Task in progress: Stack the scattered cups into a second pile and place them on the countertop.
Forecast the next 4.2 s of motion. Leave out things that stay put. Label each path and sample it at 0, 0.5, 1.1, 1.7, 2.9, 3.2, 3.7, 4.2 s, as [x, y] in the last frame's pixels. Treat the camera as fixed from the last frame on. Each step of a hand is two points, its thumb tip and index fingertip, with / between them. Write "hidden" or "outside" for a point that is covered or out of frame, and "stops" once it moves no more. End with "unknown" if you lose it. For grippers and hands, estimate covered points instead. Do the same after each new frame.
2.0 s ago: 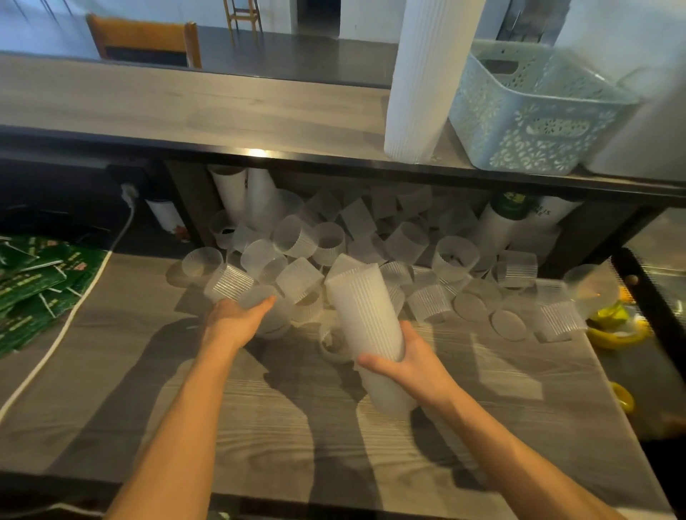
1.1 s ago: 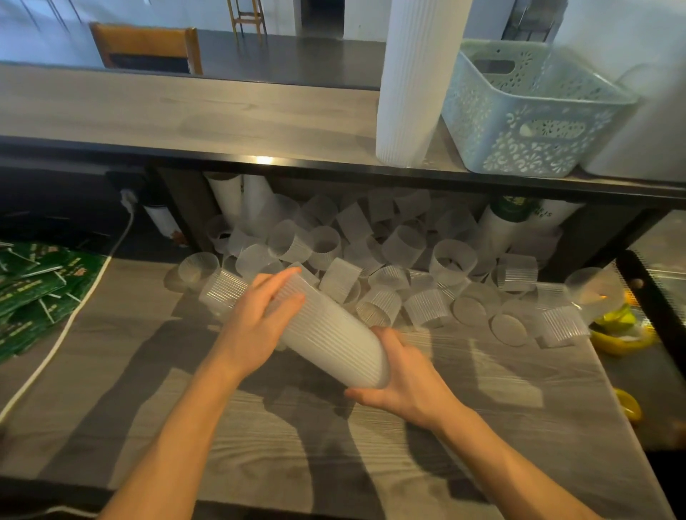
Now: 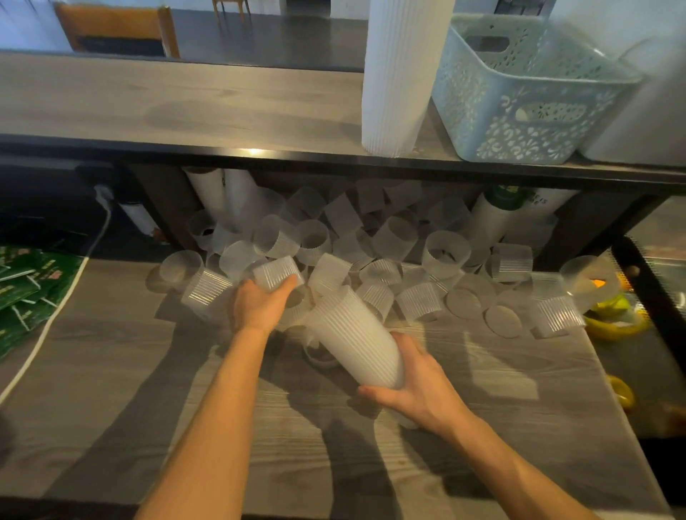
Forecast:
tall stack of ribbed plastic cups: [357, 339] [367, 338] [348, 360] [349, 358] [327, 335] [335, 342] [327, 343] [332, 340]
clear ribbed plastic cup: [277, 274] [286, 306] hidden hidden hidden hidden hidden hidden
clear ribbed plastic cup: [249, 330] [249, 330] [249, 330] [249, 330] [280, 295] hidden hidden hidden
clear ribbed plastic cup: [208, 293] [208, 293] [208, 293] [208, 293] [208, 293] [208, 293] [203, 290] [188, 284]
left hand: [294, 276]/[268, 287] [282, 307]/[275, 271] [330, 320]/[332, 278] [277, 336]/[232, 309] [298, 296]/[305, 283] [272, 286]/[269, 281] [221, 280]/[193, 305] [204, 287]/[165, 273]
right hand: [359, 389]/[384, 337] [373, 390]/[392, 331] [352, 413]/[369, 347] [353, 409]/[378, 349] [341, 395]/[361, 328] [345, 400]/[368, 332] [334, 397]/[363, 332] [335, 393]/[365, 329]

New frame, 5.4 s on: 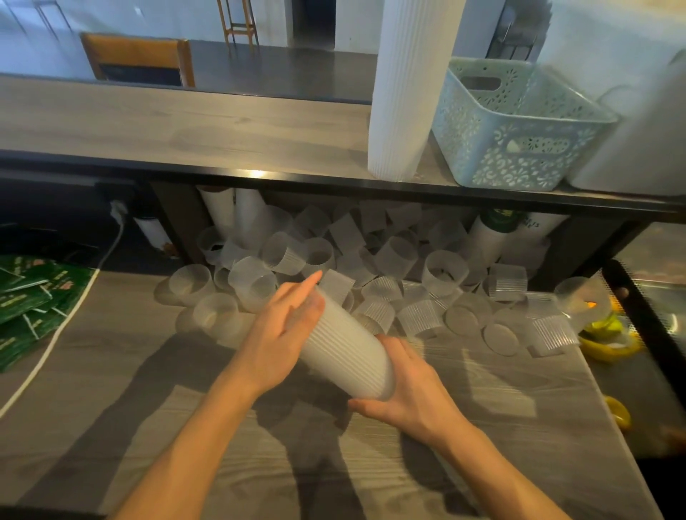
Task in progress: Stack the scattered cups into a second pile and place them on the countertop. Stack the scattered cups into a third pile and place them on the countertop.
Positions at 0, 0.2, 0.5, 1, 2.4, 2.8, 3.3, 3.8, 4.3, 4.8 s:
tall stack of ribbed plastic cups: [345, 348] [340, 313] [330, 257] [313, 136] [329, 87] stops
clear ribbed plastic cup: [336, 286] [336, 286] [336, 286] [336, 286] [336, 286] [328, 290] [330, 295] [362, 321] [375, 368] [358, 374]
clear ribbed plastic cup: hidden [326, 357] [326, 357] [326, 357] [326, 357] [326, 357] [326, 357] [326, 357] [332, 356] [325, 337]
left hand: [317, 295]/[323, 270] [304, 254]/[302, 223] [313, 252]/[309, 225] [340, 204]/[310, 153] [270, 221]/[248, 196] [268, 307]/[264, 289] [279, 336]/[272, 318] [295, 345]/[288, 329] [351, 382]/[321, 320] [339, 340]/[311, 313]
right hand: [349, 407]/[366, 341] [343, 378]/[364, 314] [326, 325]/[358, 266] [294, 222]/[347, 155] [339, 289]/[359, 276] [315, 303]/[338, 263] [320, 297]/[328, 266] [354, 313]/[365, 301] [380, 350]/[391, 343] [363, 367]/[368, 348]

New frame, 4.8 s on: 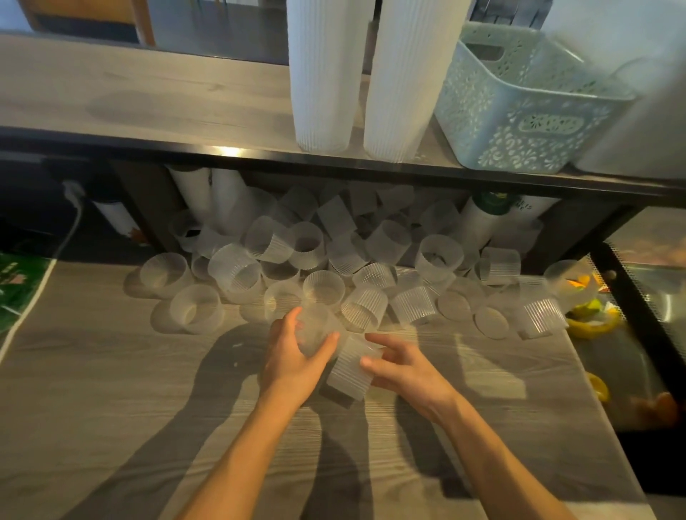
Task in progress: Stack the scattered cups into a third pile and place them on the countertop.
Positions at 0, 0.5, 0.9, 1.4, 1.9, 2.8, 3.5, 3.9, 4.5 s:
clear ribbed plastic cup: [354, 367] [367, 337] [356, 342] [359, 347] [374, 355] [370, 365] [364, 349] [352, 359] [352, 369]
clear ribbed plastic cup: [317, 329] [332, 321] [343, 334] hidden hidden hidden hidden hidden hidden
clear ribbed plastic cup: [282, 301] [282, 301] [282, 301] [282, 301] [280, 304] [343, 341] [325, 344] [325, 358] hidden
left hand: [333, 333]/[301, 304] [337, 313]/[330, 296] [357, 331]/[347, 307] [304, 313]/[271, 290] [302, 309]/[261, 299] [358, 343]/[314, 302] [337, 364]/[325, 311] [331, 353]/[333, 313] [370, 343]/[358, 303]
right hand: [360, 361]/[362, 339] [360, 345]/[358, 317] [345, 352]/[340, 326] [340, 374]/[356, 329] [356, 377]/[375, 337] [346, 393]/[364, 325] [344, 382]/[362, 309] [333, 394]/[343, 317] [321, 399]/[332, 330]

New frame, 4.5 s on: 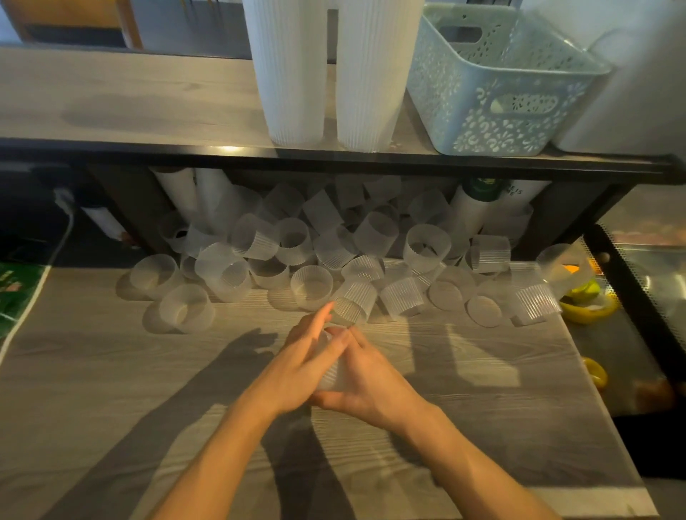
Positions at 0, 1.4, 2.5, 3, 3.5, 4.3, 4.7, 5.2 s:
clear ribbed plastic cup: [332, 362] [346, 339] [376, 339] [351, 342] [335, 341] [454, 337] [461, 345] [443, 361]
clear ribbed plastic cup: [355, 300] [322, 331] hidden hidden hidden hidden hidden hidden
clear ribbed plastic cup: [311, 287] [311, 287] [306, 277] [291, 313] [315, 321] hidden hidden hidden
clear ribbed plastic cup: [402, 296] [402, 296] [402, 296] [402, 296] [402, 296] [399, 285] [399, 316] [431, 333]
left hand: [346, 335]/[339, 296] [323, 340]/[325, 297] [327, 281]/[292, 280] [301, 311]/[279, 291] [328, 327]/[314, 295] [431, 281]/[389, 296] [405, 315]/[391, 308] [451, 348]/[420, 312]
right hand: [303, 393]/[314, 324] [327, 373]/[339, 303] [357, 362]/[380, 319] [337, 370]/[358, 322] [314, 370]/[333, 314] [437, 361]/[464, 322] [445, 368]/[473, 337] [429, 391]/[442, 333]

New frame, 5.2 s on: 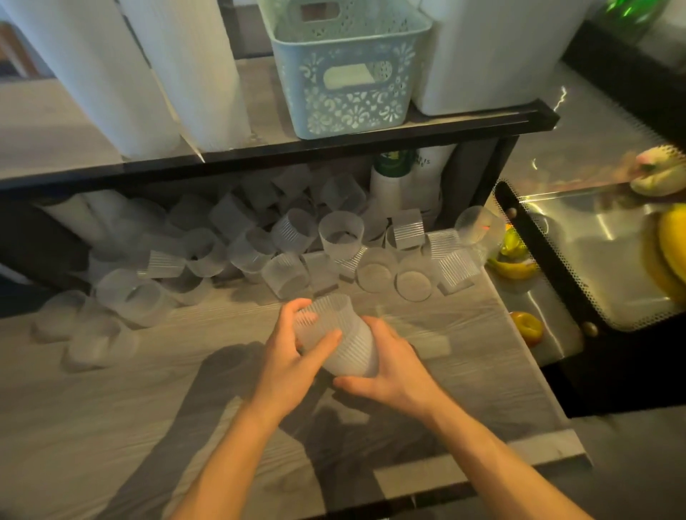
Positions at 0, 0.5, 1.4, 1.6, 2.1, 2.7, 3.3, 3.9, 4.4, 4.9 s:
clear ribbed plastic cup: [352, 347] [367, 342] [457, 326] [451, 327] [394, 327] [476, 319] [516, 305] [484, 330] [439, 349] [425, 329]
clear ribbed plastic cup: [414, 279] [414, 279] [417, 278] [400, 271] [378, 314] hidden hidden hidden hidden hidden
clear ribbed plastic cup: [457, 269] [457, 269] [457, 269] [457, 269] [457, 269] [457, 269] [460, 261] [422, 294] [413, 313] hidden
left hand: [341, 334]/[317, 303] [367, 350]/[352, 312] [433, 285]/[411, 253] [421, 277]/[398, 245] [396, 327]/[382, 288] [441, 267]/[428, 277] [490, 257]/[446, 269] [431, 295]/[424, 290] [430, 321]/[414, 292] [426, 339]/[397, 285]
right hand: [334, 381]/[352, 319] [348, 375]/[371, 319] [438, 354]/[467, 306] [431, 358]/[463, 307] [379, 364]/[401, 305] [451, 345]/[486, 299] [490, 331]/[533, 295] [461, 355]/[491, 315] [416, 380]/[450, 327] [403, 368]/[432, 310]

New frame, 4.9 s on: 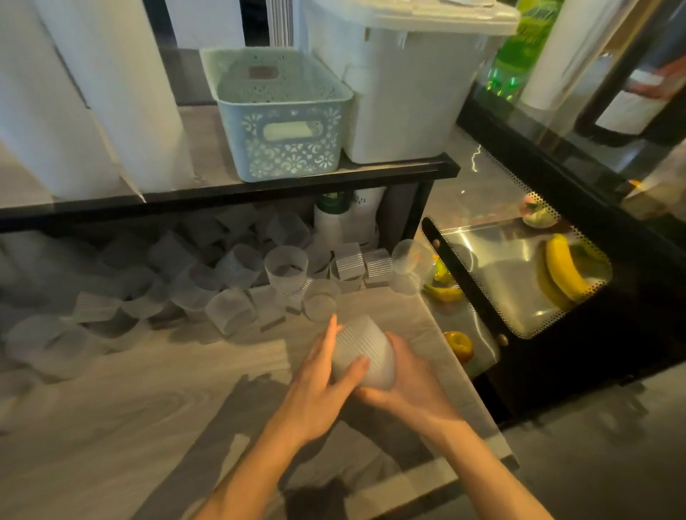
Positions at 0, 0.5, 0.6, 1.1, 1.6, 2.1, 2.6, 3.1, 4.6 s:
clear ribbed plastic cup: [364, 352] [426, 331] [430, 332] [440, 332] [400, 335] [392, 336] [434, 331] [432, 334] [410, 338]
clear ribbed plastic cup: [413, 261] [413, 261] [413, 261] [413, 240] [376, 296] hidden hidden hidden hidden
clear ribbed plastic cup: [377, 267] [377, 267] [377, 267] [377, 267] [377, 267] [377, 267] [377, 267] [381, 284] [390, 296]
left hand: [364, 360]/[339, 313] [417, 274]/[391, 241] [426, 270]/[402, 232] [427, 247]/[399, 216] [383, 295]/[374, 267] [403, 316]/[385, 291] [400, 279]/[391, 239] [399, 294]/[384, 269] [398, 297]/[380, 279]
right hand: [347, 391]/[371, 334] [407, 359]/[434, 318] [412, 359]/[438, 320] [424, 358]/[448, 323] [387, 368]/[408, 313] [370, 370]/[394, 317] [415, 360]/[442, 318] [414, 360]/[443, 325] [390, 371]/[417, 324]

